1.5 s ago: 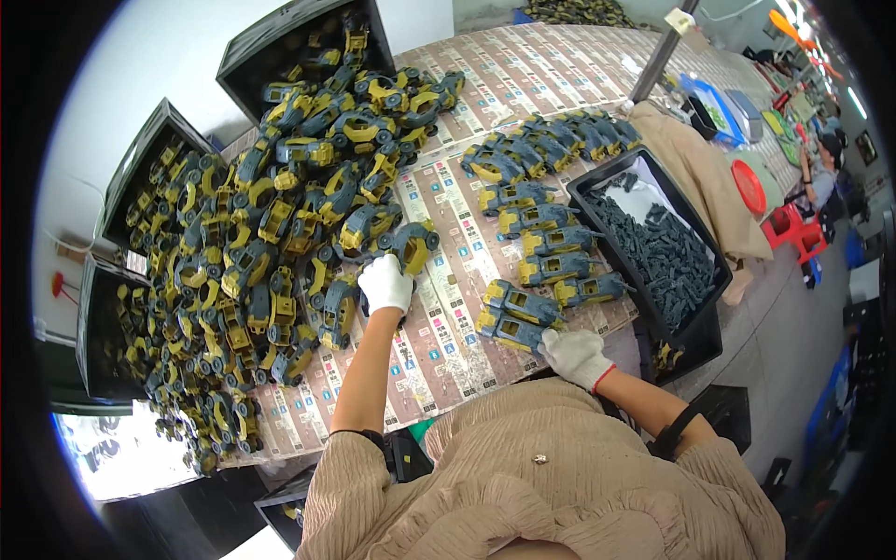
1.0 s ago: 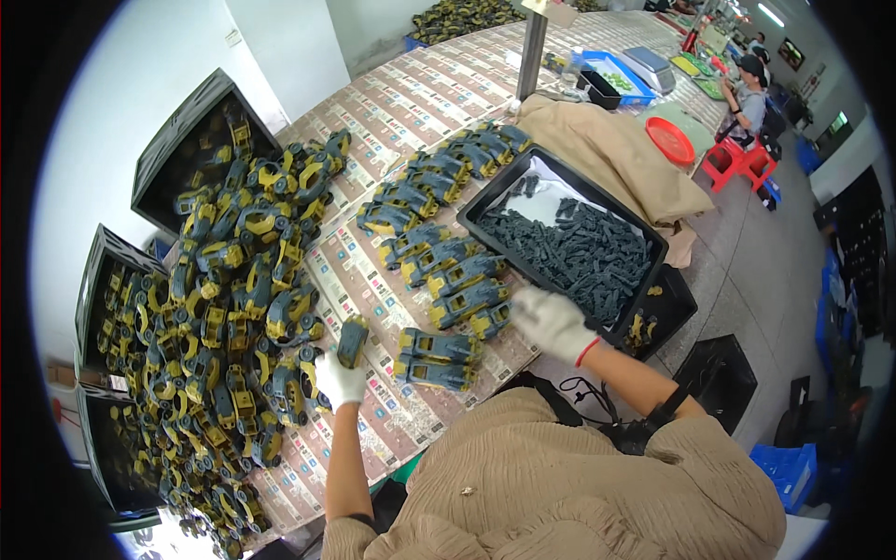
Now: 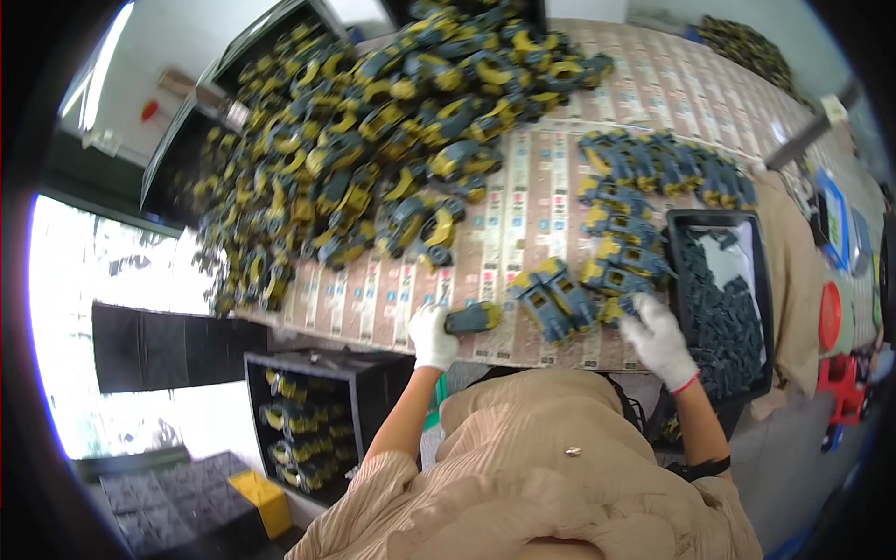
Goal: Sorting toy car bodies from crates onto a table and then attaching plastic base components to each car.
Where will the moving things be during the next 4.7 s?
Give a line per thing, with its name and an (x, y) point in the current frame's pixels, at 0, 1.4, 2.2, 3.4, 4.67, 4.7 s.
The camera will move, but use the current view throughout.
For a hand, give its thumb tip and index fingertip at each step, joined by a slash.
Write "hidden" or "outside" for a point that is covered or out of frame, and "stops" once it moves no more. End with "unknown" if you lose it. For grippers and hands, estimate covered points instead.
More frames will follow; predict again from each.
yellow and gray toy car: (470, 319) (471, 318) (485, 327) stops
yellow and gray toy car: (441, 231) (441, 231) (442, 230) (482, 269) (481, 290) (481, 290)
small dark gray plastic part: (629, 305) (491, 319) hidden hidden hidden hidden
left hand: (453, 328)/(449, 317) (472, 323)/(475, 317) (436, 240)/(425, 238) (460, 263)/(471, 249) (487, 298)/(486, 273) (487, 299)/(487, 275)
right hand: (628, 320)/(625, 305) (494, 331)/(500, 328) (526, 346)/(536, 334) (665, 279)/(661, 267) (496, 301)/(505, 285) (495, 304)/(507, 292)

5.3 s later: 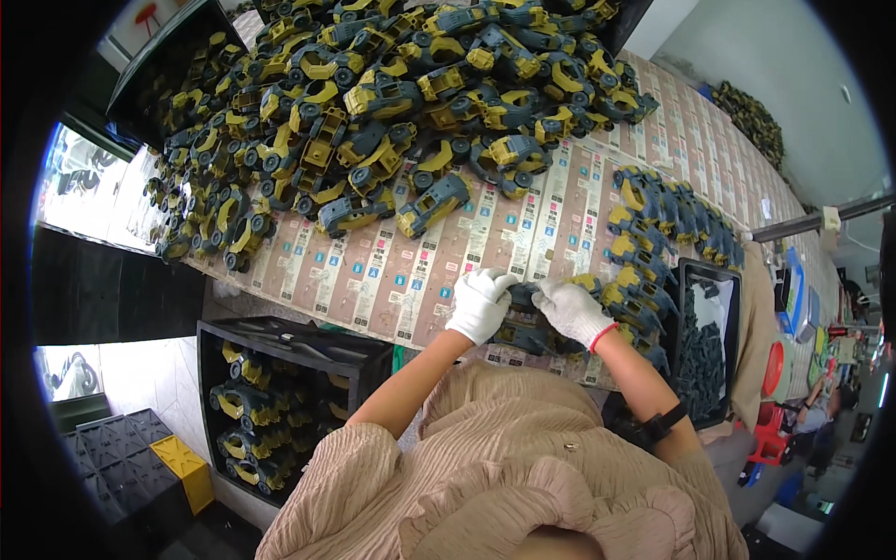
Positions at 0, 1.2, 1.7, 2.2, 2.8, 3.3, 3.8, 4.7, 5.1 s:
yellow and gray toy car: (433, 204) (433, 204) (463, 215) (520, 241) (520, 242) (520, 242) (519, 241) (572, 254) (587, 252)
small dark gray plastic part: hidden hidden hidden hidden (599, 255) (542, 241) (533, 240) hidden hidden
left hand: (505, 293)/(515, 280) (515, 279)/(515, 274) (441, 218)/(450, 196) (494, 248)/(509, 219) (516, 249)/(525, 224) (524, 250)/(530, 227) (518, 237)/(521, 230) (549, 227)/(550, 213) (513, 167)/(511, 148)
right hand: (537, 295)/(540, 295) (541, 302)/(541, 298) (706, 345)/(709, 338) (693, 333)/(691, 330) (603, 250)/(603, 250) (544, 231)/(543, 235) (545, 243)/(541, 241) (599, 255)/(593, 251) (657, 275)/(657, 271)

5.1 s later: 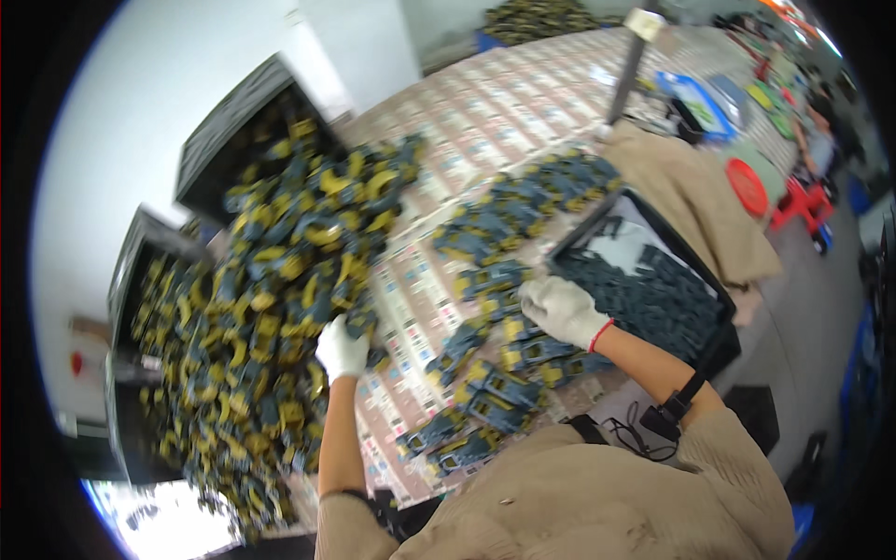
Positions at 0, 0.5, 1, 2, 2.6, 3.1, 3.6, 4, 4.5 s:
yellow and gray toy car: (358, 326) (382, 394) (383, 419) (412, 400) stops
left hand: (361, 333)/(347, 320) (399, 399)/(376, 397) (385, 419)/(369, 419) (414, 407)/(402, 391) (407, 407)/(402, 393) (408, 401)/(406, 391) (410, 389)/(407, 389) (375, 369)/(373, 370) (355, 362)/(351, 356)
right hand: (533, 303)/(533, 295) (624, 231)/(618, 223) (635, 228)/(638, 223) (420, 398)/(436, 379) (428, 389)/(430, 381) (434, 384)/(434, 379) (433, 389)/(437, 383) (438, 385)/(439, 366) (661, 264)/(661, 257)

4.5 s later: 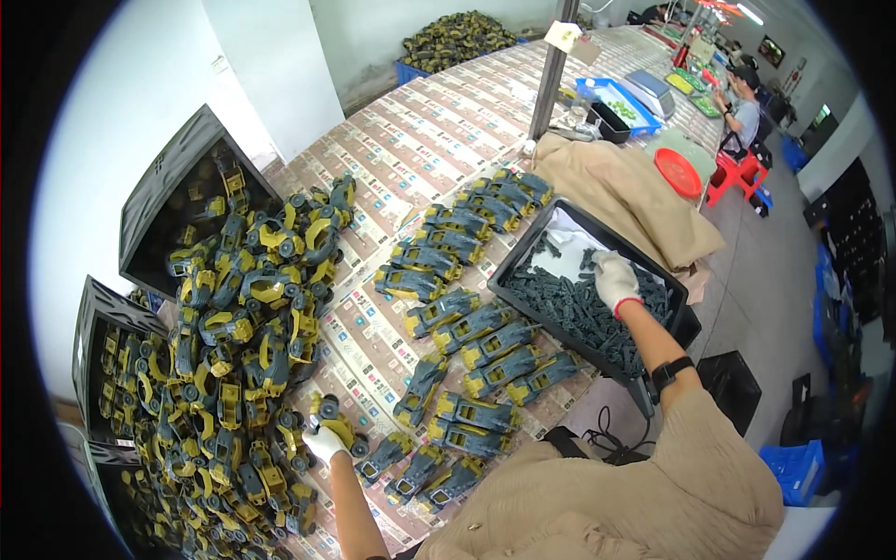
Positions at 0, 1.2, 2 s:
yellow and gray toy car: (336, 426) (370, 407) (365, 409)
small dark gray plastic part: hidden (402, 373) (379, 382)
left hand: (319, 426)/(314, 421) (378, 413)/(361, 395) (376, 400)/(366, 389)
right hand: (595, 266)/(593, 260) (400, 384)/(401, 377) (374, 378)/(380, 380)

